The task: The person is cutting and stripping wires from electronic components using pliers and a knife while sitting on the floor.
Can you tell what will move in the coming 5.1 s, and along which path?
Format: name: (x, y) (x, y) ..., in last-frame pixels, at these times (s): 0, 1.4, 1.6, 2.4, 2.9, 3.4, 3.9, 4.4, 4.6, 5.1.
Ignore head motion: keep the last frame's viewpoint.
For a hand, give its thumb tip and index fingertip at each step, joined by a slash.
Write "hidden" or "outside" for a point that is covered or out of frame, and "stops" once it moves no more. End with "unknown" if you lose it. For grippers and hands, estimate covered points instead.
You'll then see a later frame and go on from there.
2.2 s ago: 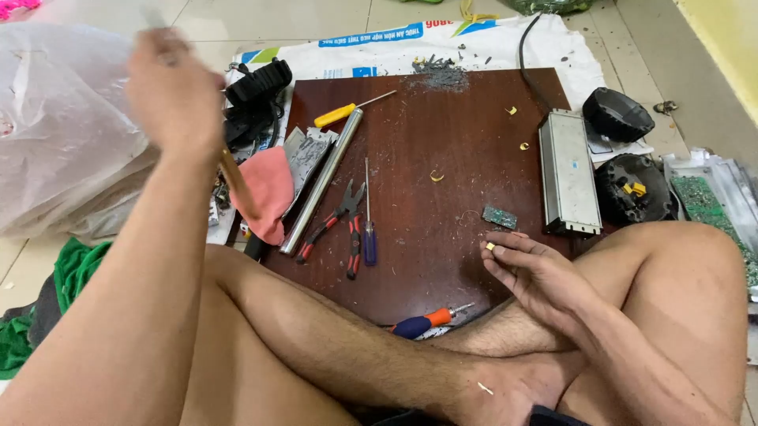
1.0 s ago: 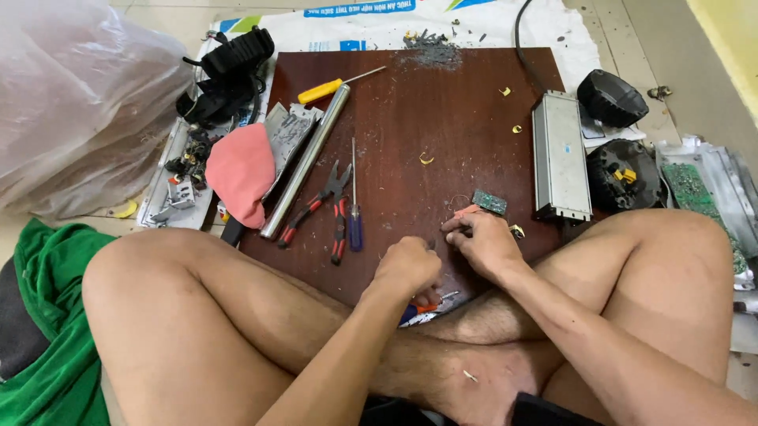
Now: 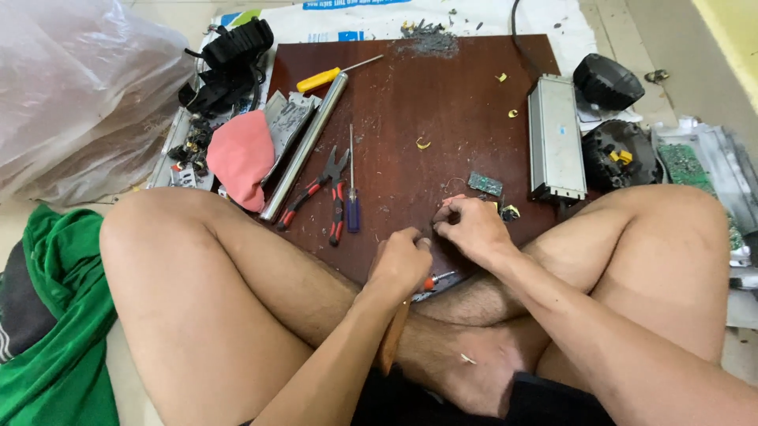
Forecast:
wooden-handled knife: (403, 302) (404, 280) (406, 263) (442, 260) (453, 256) (430, 225) (430, 264) (422, 234) (418, 246) (427, 286)
small yellow-taped transformer coil: (435, 226) (446, 212) (455, 218) (479, 218) (496, 210) (487, 207) (482, 211) (487, 199) stops
left hand: (424, 242)/(421, 243) (440, 229)/(432, 227) (456, 209)/(448, 204) (470, 200)/(467, 197) (475, 196)/(479, 189) (490, 205)/(471, 224) (485, 214)/(482, 226) (478, 192)/(430, 207) (469, 199)/(455, 221) (472, 216)/(473, 230)
right hand: (435, 226)/(435, 220) (448, 211)/(446, 209) (450, 224)/(452, 221) (479, 219)/(483, 212) (501, 209)/(495, 197) (495, 205)/(483, 201) (481, 209)/(480, 210) (491, 201)/(487, 193) stops

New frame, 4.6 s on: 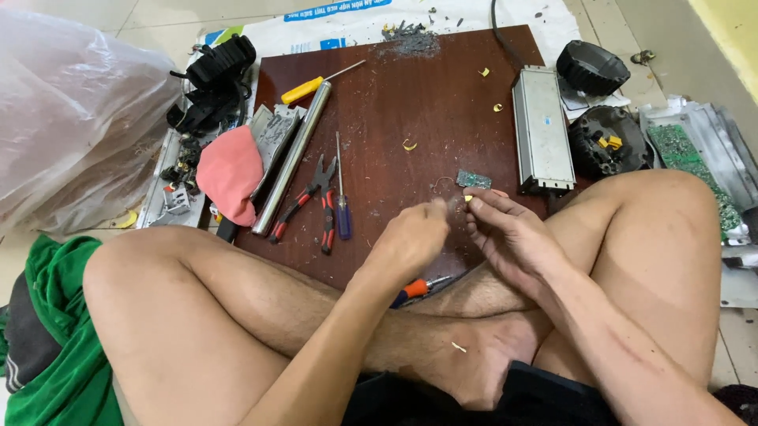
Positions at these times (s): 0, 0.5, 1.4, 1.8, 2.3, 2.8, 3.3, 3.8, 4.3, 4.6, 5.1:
wooden-handled knife: (403, 251) (415, 290) (426, 296) (462, 303) (453, 303) (439, 304) (473, 307) (442, 293) (414, 280) (431, 297) (439, 302)
left hand: (448, 201)/(439, 223) (454, 217)/(458, 230) (465, 220)/(467, 229) (466, 214)/(465, 218) (463, 210)/(467, 218) (464, 216)/(463, 221) (469, 213)/(468, 222) (468, 221)/(459, 227) (428, 184)/(426, 194) (465, 216)/(468, 229) (470, 219)/(473, 232)
right hand: (473, 201)/(467, 191) (471, 204)/(467, 192) (469, 207)/(471, 199) (473, 202)/(475, 195) (476, 202)/(478, 194) (472, 206)/(476, 199) (476, 200)/(481, 199) (468, 205)/(478, 204) (469, 210)/(474, 205) (473, 206)/(470, 196) (473, 206)/(472, 194)

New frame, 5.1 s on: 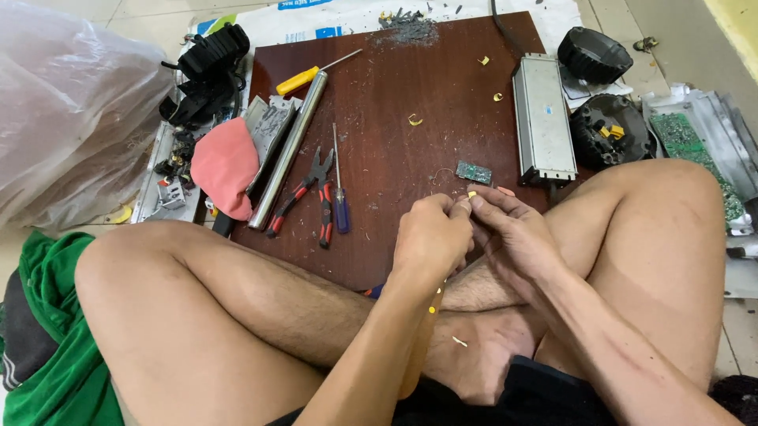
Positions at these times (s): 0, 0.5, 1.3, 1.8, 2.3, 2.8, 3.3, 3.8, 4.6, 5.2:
wooden-handled knife: (438, 296) (447, 303) (416, 280) (395, 264) hidden hidden hidden hidden hidden (386, 245)
left hand: (469, 211)/(473, 225) (463, 209)/(460, 215) (446, 174)/(437, 205) (460, 205)/(465, 202) (455, 217)/(456, 191) (458, 216)/(471, 194) (456, 210)/(467, 194) (451, 210)/(464, 195) (441, 209)/(451, 194) (425, 188)/(427, 189)

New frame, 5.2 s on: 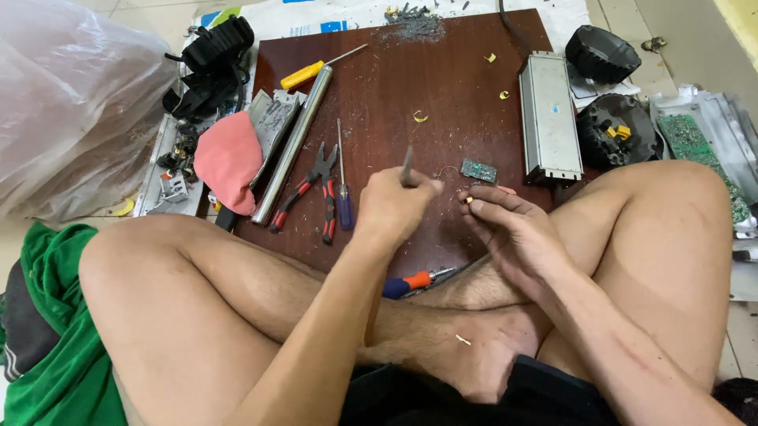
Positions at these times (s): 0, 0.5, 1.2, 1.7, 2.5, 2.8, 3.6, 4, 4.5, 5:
wooden-handled knife: (391, 243) (411, 224) (410, 227) (409, 253) (345, 208) (425, 193) (299, 185) (428, 204) (381, 180) (409, 198)
small yellow-taped transformer coil: (469, 201) (462, 205) (458, 209) (470, 201) (477, 191) stops
left hand: (432, 185)/(432, 186) (448, 202)/(452, 203) (442, 201)/(446, 206) (427, 178)/(438, 185) (384, 130)/(371, 139) (480, 207)/(461, 207) (258, 97)/(262, 108) (477, 189)/(475, 216) (381, 99)/(389, 115) (281, 108)/(292, 106)
right hand: (471, 205)/(470, 190) (466, 206)/(466, 194) (462, 212)/(465, 197) (472, 200)/(470, 193) (482, 190)/(477, 183) (489, 187)/(482, 181) stops

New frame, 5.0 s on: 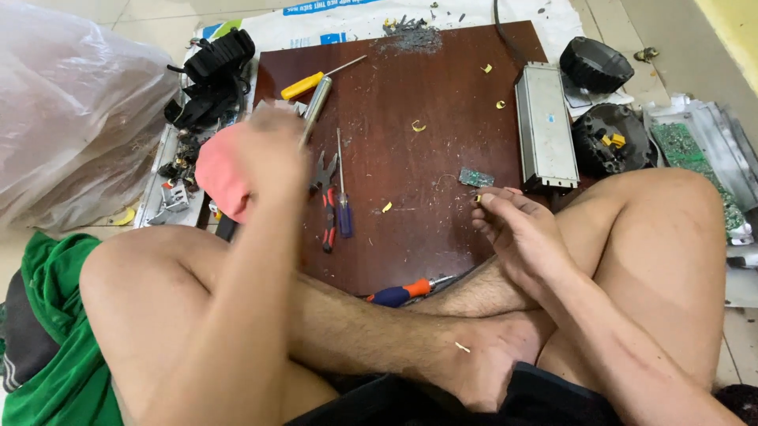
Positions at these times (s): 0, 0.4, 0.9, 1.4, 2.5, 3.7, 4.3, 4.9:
wooden-handled knife: (413, 207) (431, 219) (344, 172) hidden (303, 187) (310, 196) (333, 223) (333, 223)
small yellow-taped transformer coil: (478, 199) (475, 201) (486, 197) (475, 197) (479, 194) (477, 198) (426, 224) (418, 232)
left hand: (282, 119)/(293, 118) (480, 208)/(469, 216) (333, 140)/(334, 120) (418, 159)/(423, 161) (277, 114)/(282, 118) (347, 131)/(360, 148) (399, 123)/(412, 141) (270, 68)/(293, 100)
right hand: (483, 198)/(481, 191) (477, 200)/(475, 193) (493, 192)/(491, 187) (481, 196)/(480, 191) (484, 192)/(483, 189) (483, 198)/(480, 188) (422, 204)/(413, 221) (418, 213)/(404, 238)

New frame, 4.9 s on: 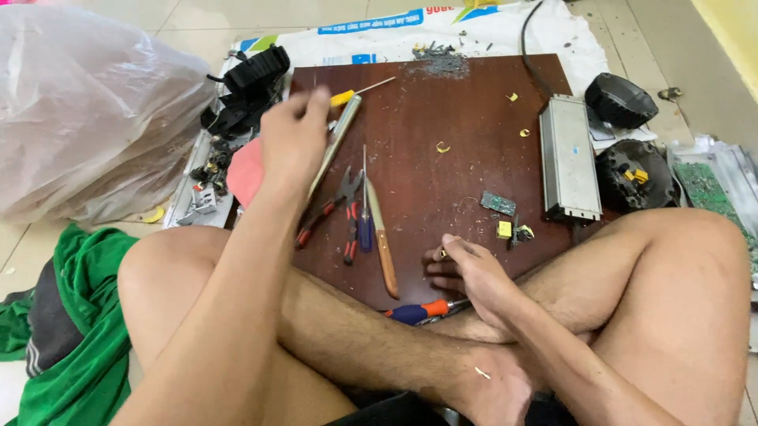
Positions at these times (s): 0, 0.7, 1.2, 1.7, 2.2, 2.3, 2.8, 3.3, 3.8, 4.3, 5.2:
wooden-handled knife: (380, 235) (380, 235) (383, 236) (404, 255) (466, 241) (463, 245) (422, 277) (418, 283) (411, 273) (415, 267) (426, 276)
small yellow-taped transformer coil: (443, 252) (460, 235) (483, 226) (486, 230) (492, 224) (494, 223) (486, 225) (483, 229) (485, 232) (489, 231) (489, 227)
left hand: (322, 90)/(338, 119) (195, 162)/(182, 173) (393, 247)/(374, 231) (410, 230)/(403, 225) (466, 229)/(470, 220) (465, 232)/(462, 236) (458, 239)/(455, 241) (467, 234)/(461, 242) (466, 235)/(454, 244) (466, 233)/(456, 240) (470, 236)/(468, 242)
right hand: (444, 233)/(429, 256) (464, 237)/(454, 226) (491, 233)/(483, 219) (493, 234)/(485, 223) (498, 226)/(491, 221) (498, 225)/(492, 218) (492, 226)/(484, 214) (492, 229)/(482, 218) (492, 233)/(485, 224) (495, 232)/(489, 222) (494, 229)/(487, 218)

